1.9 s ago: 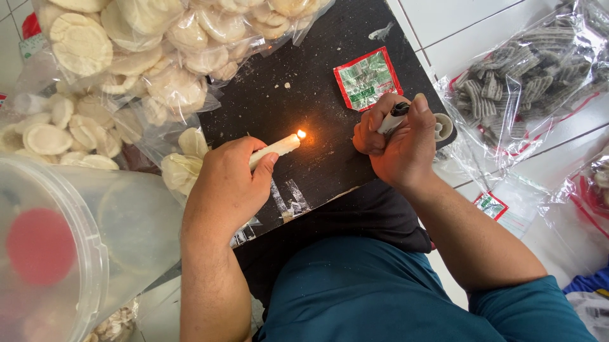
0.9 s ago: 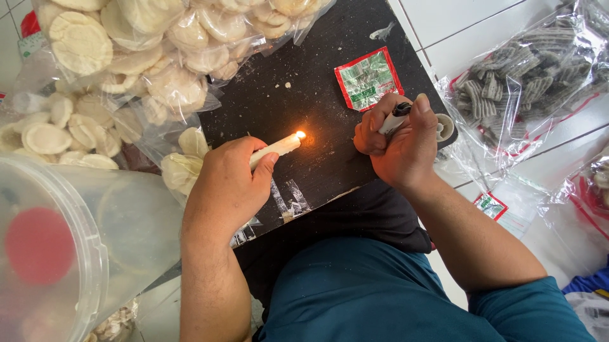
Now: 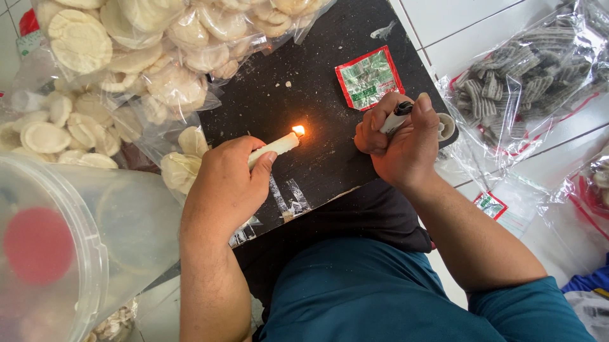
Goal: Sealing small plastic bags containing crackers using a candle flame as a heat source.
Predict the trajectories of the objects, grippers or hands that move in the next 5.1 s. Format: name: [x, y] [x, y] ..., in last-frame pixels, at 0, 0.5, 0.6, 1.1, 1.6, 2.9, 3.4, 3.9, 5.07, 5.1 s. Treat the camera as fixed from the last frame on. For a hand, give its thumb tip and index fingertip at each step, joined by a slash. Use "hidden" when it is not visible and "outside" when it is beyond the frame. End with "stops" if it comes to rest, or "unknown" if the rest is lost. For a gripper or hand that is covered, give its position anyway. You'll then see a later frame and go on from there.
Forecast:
white candle: [274, 148] [274, 149] [274, 149] [275, 150] [274, 150] [274, 147] [267, 136] [290, 134] stops
left hand: [268, 151]/[265, 153] [270, 151]/[264, 154] [268, 151]/[264, 153] [270, 153]/[265, 156] [270, 152]/[266, 157] [269, 155]/[268, 140] [271, 150]/[268, 139] [300, 143]/[284, 130] [297, 145]/[290, 137] [297, 145]/[290, 137]

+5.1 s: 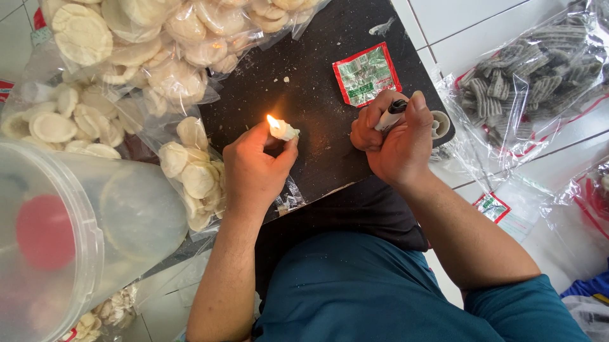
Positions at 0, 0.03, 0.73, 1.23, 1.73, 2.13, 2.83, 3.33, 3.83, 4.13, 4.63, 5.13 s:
white lighter: [390, 116] [390, 116] [390, 115] [390, 114] [392, 113] [411, 98] [357, 45] [363, 46] stops
small clear bag of crackers: [193, 172] [193, 172] [193, 172] [193, 172] [193, 172] [193, 172] [193, 181] [205, 213] [204, 251] [189, 302] [243, 292] [290, 283]
left hand: [290, 139]/[284, 131] [290, 139]/[284, 132] [301, 141]/[267, 121] [295, 136]/[282, 134] [304, 165]/[265, 131] [277, 291]/[276, 266] [239, 213]/[190, 202] [247, 253]/[215, 249] [264, 259]/[217, 296] outside/[123, 325] [216, 323]/[204, 312] [270, 298]/[269, 291]
right hand: [423, 96]/[370, 124] [423, 96]/[370, 124] [424, 97]/[369, 125] [424, 96]/[371, 124] [424, 95]/[369, 123] [405, 119]/[405, 101] [345, 49]/[350, 26] [235, 264]/[244, 203] [166, 255]/[171, 240] [179, 314]/[155, 311] [241, 308]/[239, 297] [371, 227]/[363, 218]

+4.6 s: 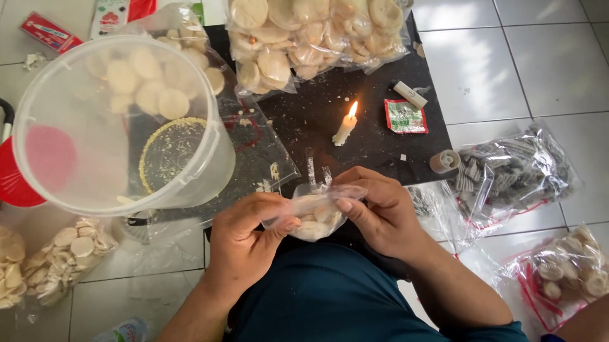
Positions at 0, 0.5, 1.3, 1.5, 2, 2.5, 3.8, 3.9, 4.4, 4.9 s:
small clear bag of crackers: [314, 214] [329, 237] [321, 209] [330, 205] [355, 189] [365, 178] [356, 182] [360, 183] [357, 191] [360, 196]
left hand: [297, 224]/[292, 211] [319, 236]/[318, 231] [302, 214]/[305, 203] [313, 194]/[313, 191] [343, 176]/[340, 173] [339, 166]/[343, 162] [341, 187]/[326, 127] [345, 184]/[341, 151] [331, 165]/[343, 152] [318, 174]/[329, 180]
right hand: [341, 201]/[331, 201] [392, 218]/[384, 212] [404, 203]/[388, 211] [382, 221]/[395, 204] [397, 177]/[386, 163] [402, 161]/[386, 156] [393, 174]/[381, 173] [392, 167]/[384, 169] [393, 174]/[402, 177] [418, 170]/[424, 169]

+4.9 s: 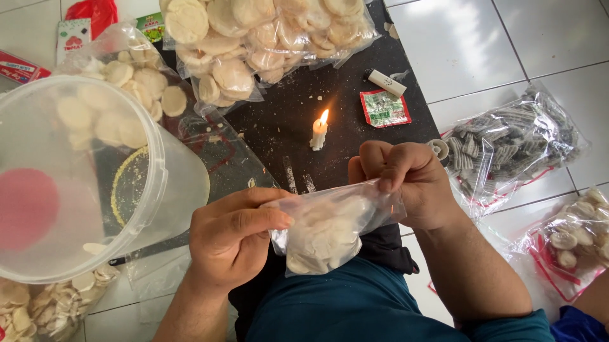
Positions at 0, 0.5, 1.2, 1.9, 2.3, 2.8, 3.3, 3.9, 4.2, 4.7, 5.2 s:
small clear bag of crackers: [325, 230] [318, 239] [299, 229] [316, 202] [318, 200] [320, 199] [322, 219] [323, 219] [322, 227] [318, 224] [320, 211]
left hand: [275, 212]/[286, 219] [271, 213]/[281, 229] [245, 205]/[262, 223] [282, 215]/[260, 156] [290, 190]/[294, 186] [286, 193]/[302, 191] [295, 204]/[310, 193] [314, 226]/[316, 220] [305, 228]/[307, 224] [286, 219]/[290, 222] [283, 184]/[290, 188]
right hand: [382, 197]/[390, 194] [385, 215]/[387, 224] [405, 211]/[349, 170] [349, 187]/[354, 185] [357, 173]/[359, 178] [357, 174]/[363, 178] [342, 221]/[341, 173] [322, 220]/[337, 224] [335, 218]/[345, 220] [363, 209]/[369, 208] [382, 183]/[358, 156]

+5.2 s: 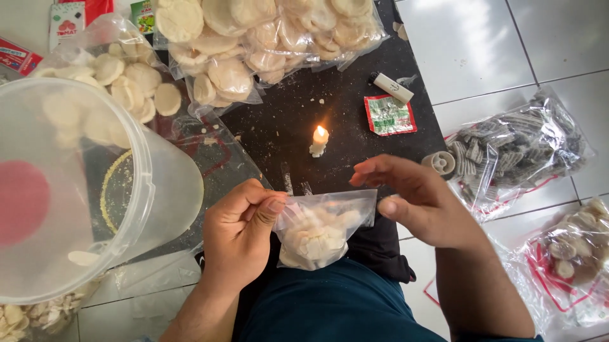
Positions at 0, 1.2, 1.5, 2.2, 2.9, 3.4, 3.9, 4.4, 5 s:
small clear bag of crackers: [317, 230] [333, 213] [332, 216] [332, 215] [317, 201] [313, 198] [303, 199] [297, 201] [292, 201]
left hand: [279, 201]/[285, 203] [260, 192]/[269, 189] [263, 198]/[268, 200] [255, 193]/[252, 163] [286, 176]/[303, 180] [277, 166]/[299, 172] [268, 172]/[273, 200] [254, 177]/[267, 182] [248, 177]/[259, 185]
right hand: [385, 206]/[360, 171] [376, 169]/[365, 177] [373, 167]/[362, 176] [364, 163]/[353, 170] [353, 159]/[348, 166] [351, 153]/[349, 158] [346, 164]/[344, 165] [335, 158]/[333, 166] [328, 155]/[327, 166]

